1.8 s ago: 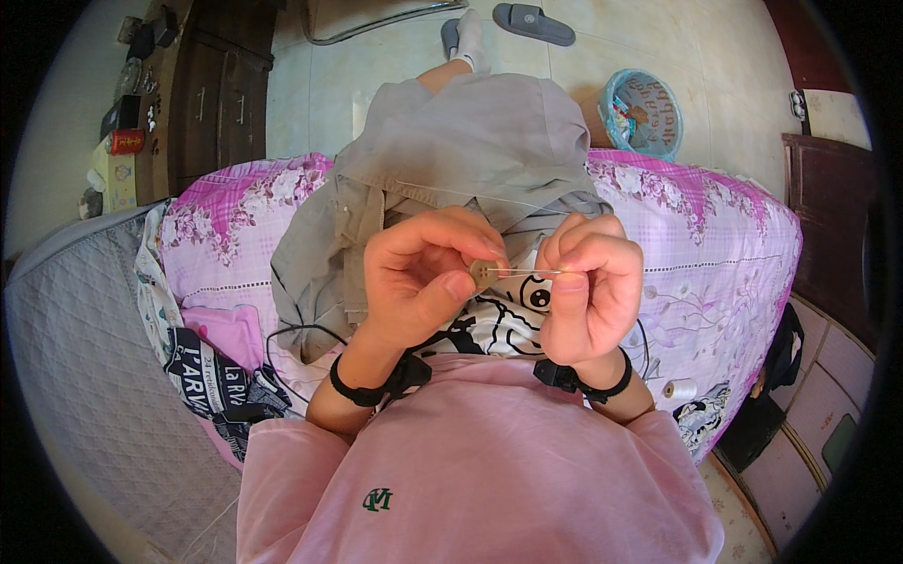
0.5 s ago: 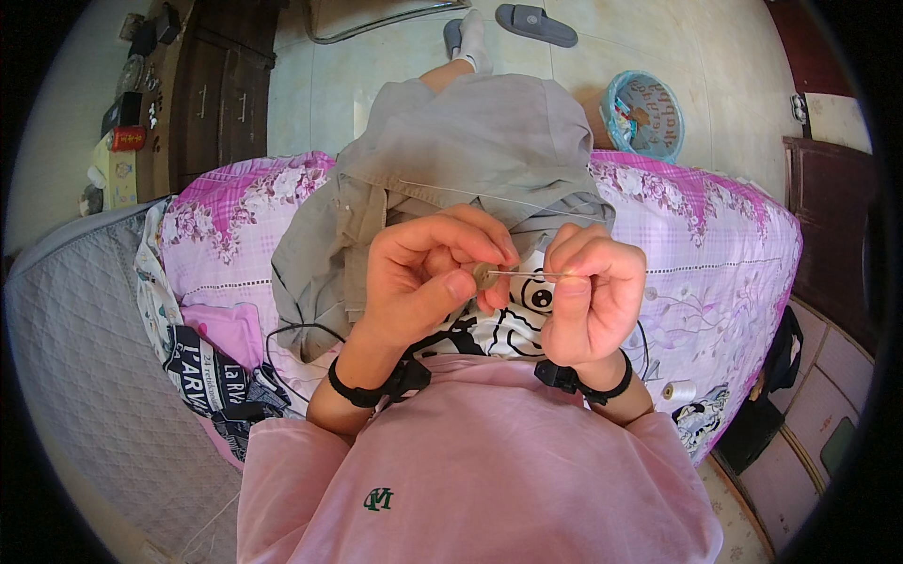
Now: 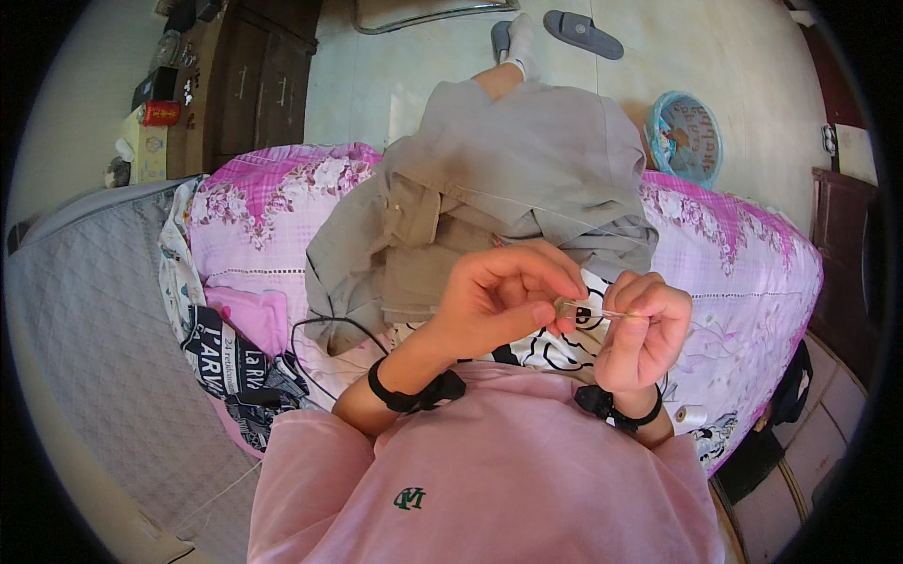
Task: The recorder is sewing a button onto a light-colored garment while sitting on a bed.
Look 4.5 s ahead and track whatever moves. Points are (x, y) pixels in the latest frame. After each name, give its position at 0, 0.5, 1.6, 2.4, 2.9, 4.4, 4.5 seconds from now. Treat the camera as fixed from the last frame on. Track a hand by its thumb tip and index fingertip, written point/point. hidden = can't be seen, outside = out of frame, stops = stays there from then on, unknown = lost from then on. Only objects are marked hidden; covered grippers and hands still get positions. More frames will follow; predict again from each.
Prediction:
small olive-brown button: (564, 307) (557, 301) (544, 302) stops
sewing needle with white thread: (604, 312) (599, 306) (585, 306) stops
left hand: (549, 313)/(570, 294) (540, 307)/(561, 288) (540, 314)/(541, 287) (532, 305)/(552, 285) (531, 307)/(550, 285) (538, 325)/(550, 285) (538, 325)/(551, 285)
right hand: (620, 318)/(637, 307) (615, 313)/(631, 297) (603, 306)/(621, 300) stops

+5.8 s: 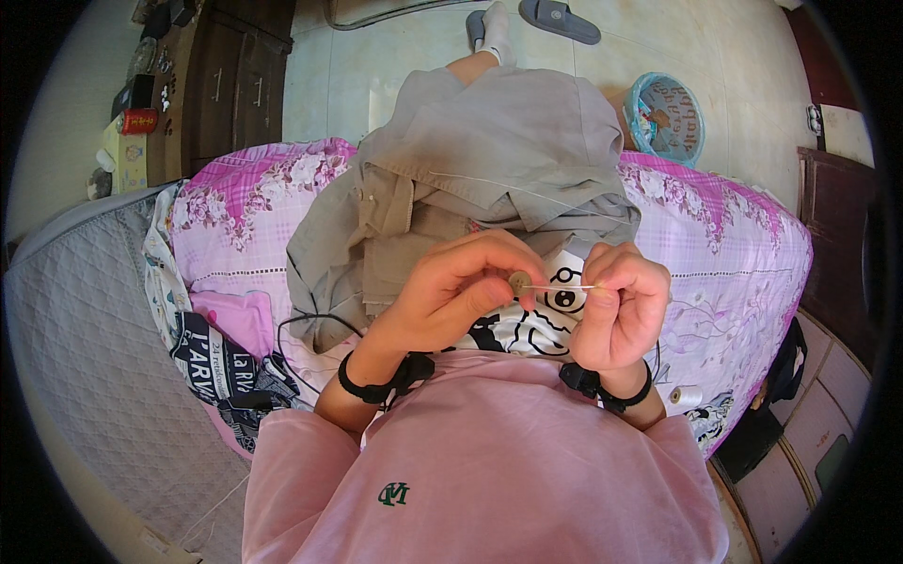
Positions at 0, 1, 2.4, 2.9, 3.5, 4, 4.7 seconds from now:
small olive-brown button: (519, 283) (519, 277) (530, 281) (529, 276) (518, 273) (502, 264) (483, 268)
sewing needle with white thread: (564, 288) (557, 286) (571, 286) (558, 281) (526, 275) (526, 255) (516, 244)
left hand: (511, 290)/(537, 280) (514, 288)/(533, 274) (532, 293)/(543, 271) (527, 288)/(539, 270) (517, 287)/(526, 262) (502, 276)/(514, 254) (481, 278)/(492, 255)
right hand: (585, 282)/(602, 276) (576, 281)/(593, 278) (584, 283)/(602, 281) (585, 271)/(596, 254) (531, 225)/(513, 258) (557, 218)/(541, 238) (534, 208)/(507, 217)

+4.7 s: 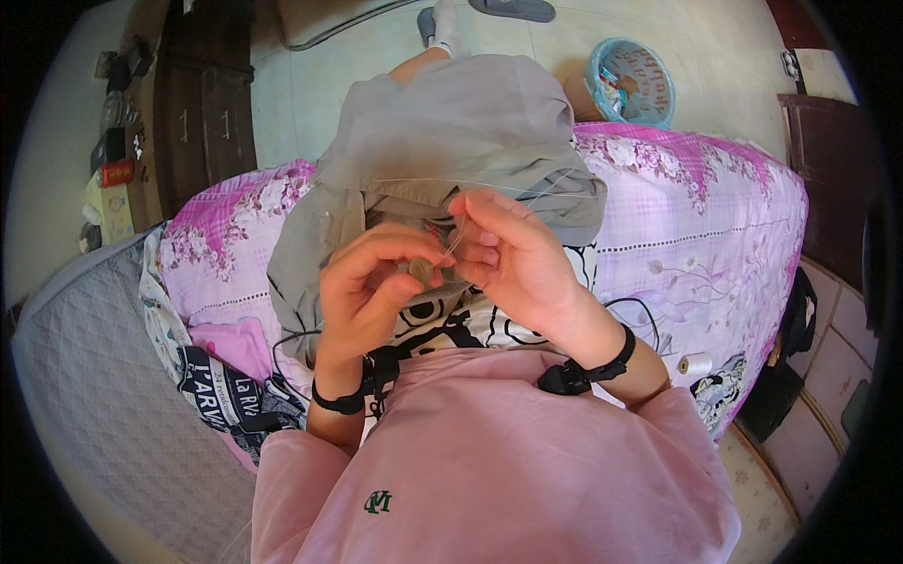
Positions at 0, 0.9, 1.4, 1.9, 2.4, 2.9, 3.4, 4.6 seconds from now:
small olive-brown button: (420, 268) (412, 239) (422, 243) (422, 248) (440, 251) (458, 274) hidden hidden
sewing needle with white thread: (456, 238) (437, 234) (444, 253) (444, 254) (447, 255) (464, 275) (464, 257) (399, 193)
grey-khaki button-up shirt: (435, 172) (435, 172) (435, 172) (435, 172) (435, 172) (435, 172) (435, 172) (392, 182)
left hand: (415, 279)/(433, 253) (411, 245)/(421, 225) (426, 251)/(428, 228) (432, 259)/(425, 232) (448, 269)/(436, 229) (464, 291)/(440, 272) (364, 219)/(363, 220) (350, 189)/(357, 181)
right hand: (473, 198)/(448, 213) (490, 231)/(490, 215) (476, 240)/(474, 222) (479, 258)/(471, 244) (473, 261)/(465, 244) (456, 291)/(460, 272) (469, 260)/(470, 253) (422, 203)/(411, 198)

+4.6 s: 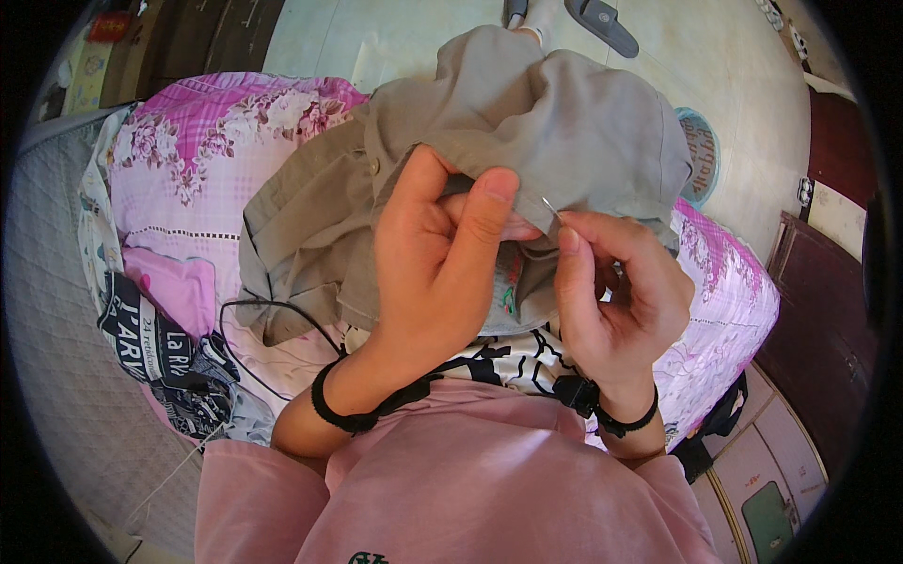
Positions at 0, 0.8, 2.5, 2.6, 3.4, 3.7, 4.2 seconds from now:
sewing needle with white thread: (550, 207) (563, 225) (597, 229) (602, 227) (592, 255) (633, 321) (615, 366)
grey-khaki button-up shirt: (473, 162) (483, 163) (464, 163) (467, 160) (496, 164) (523, 174) (537, 175)
left hand: (505, 174)/(499, 160) (551, 232)/(526, 201) (580, 245)/(537, 187) (586, 250)/(541, 191) (606, 269)/(540, 191) (609, 276)/(539, 180) (609, 228)/(577, 185)
right hand: (574, 234)/(574, 227) (589, 251)/(594, 239) (587, 282)/(592, 272) (564, 293)/(567, 280) (559, 264)/(567, 269) (630, 331)/(633, 339) (615, 376)/(624, 377)

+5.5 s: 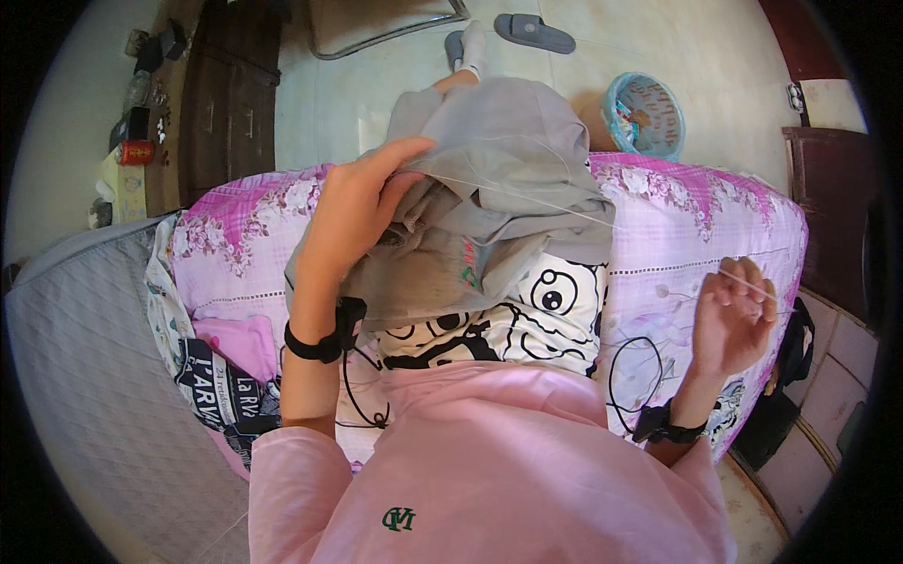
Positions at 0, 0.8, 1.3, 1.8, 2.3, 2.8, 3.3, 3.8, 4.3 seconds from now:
small olive-brown button: hidden hidden hidden (420, 210) (420, 204) (421, 201) (418, 203) (444, 210) (480, 215)
sewing needle with white thread: (755, 289) (795, 324) (790, 358) hidden hidden hidden hidden (467, 238) (526, 254)
grey-khaki button-up shirt: (466, 197) (447, 193) (439, 190) (436, 192) (447, 189) (450, 188) (446, 192) (450, 188) (437, 204)
left hand: (411, 179)/(424, 144) (422, 217)/(414, 194) (417, 221)/(412, 208) (412, 225)/(407, 217) (408, 215)/(398, 209) (410, 213)/(399, 206) (402, 222)/(400, 196) (417, 236)/(426, 200) (387, 239)/(380, 198)
right hand: (773, 322)/(764, 325) (803, 349)/(810, 335) (794, 376)/(798, 357) (776, 388)/(782, 375) (781, 399)/(786, 392) (775, 407)/(783, 404) (750, 264)/(753, 256) (471, 247)/(487, 249) (534, 259)/(548, 265)

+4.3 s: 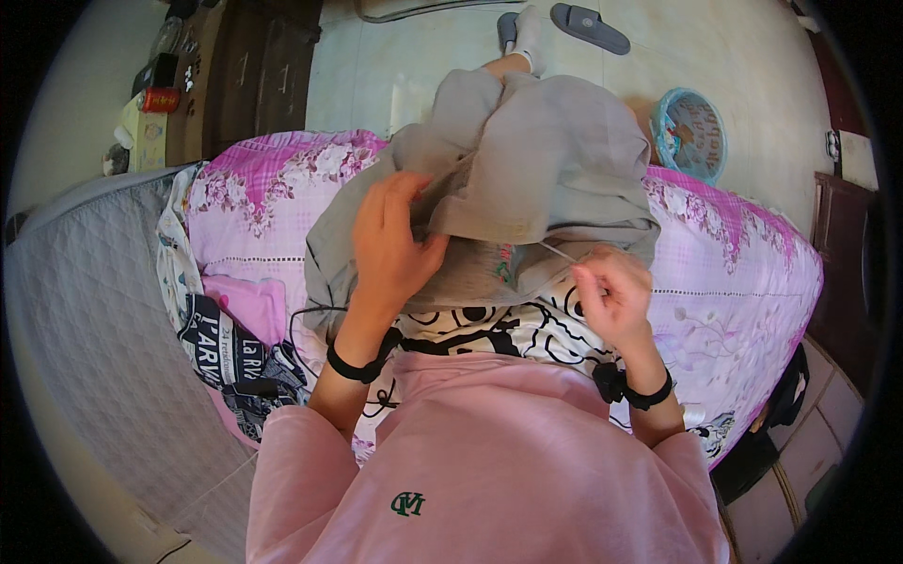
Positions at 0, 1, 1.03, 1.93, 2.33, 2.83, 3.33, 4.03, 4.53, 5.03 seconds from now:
small olive-brown button: (535, 216) (588, 234) (588, 234) (555, 237) (556, 242) (558, 243) (557, 242) (555, 245) hidden hidden
sewing needle with white thread: (570, 261) (619, 279) (619, 279) hidden hidden hidden hidden hidden (560, 257) hidden
grey-khaki button-up shirt: (487, 193) (504, 184) (506, 184) (508, 185) stops
left hand: (427, 220)/(428, 178) (536, 256)/(557, 228) (550, 258)/(573, 231) (527, 260)/(555, 226) (518, 255)/(543, 235) (517, 255)/(549, 236) (514, 261)/(543, 235) (518, 271)/(536, 247) (523, 227)/(540, 206) (525, 226)/(542, 206)
right hand: (577, 267)/(590, 277) (618, 283)/(626, 297) (617, 285)/(625, 298) (580, 236)/(578, 250) (573, 236)/(570, 248) (576, 235)/(573, 248) (577, 250)/(559, 245) (547, 261)/(543, 252) (549, 268)/(568, 289) (560, 270)/(587, 259)

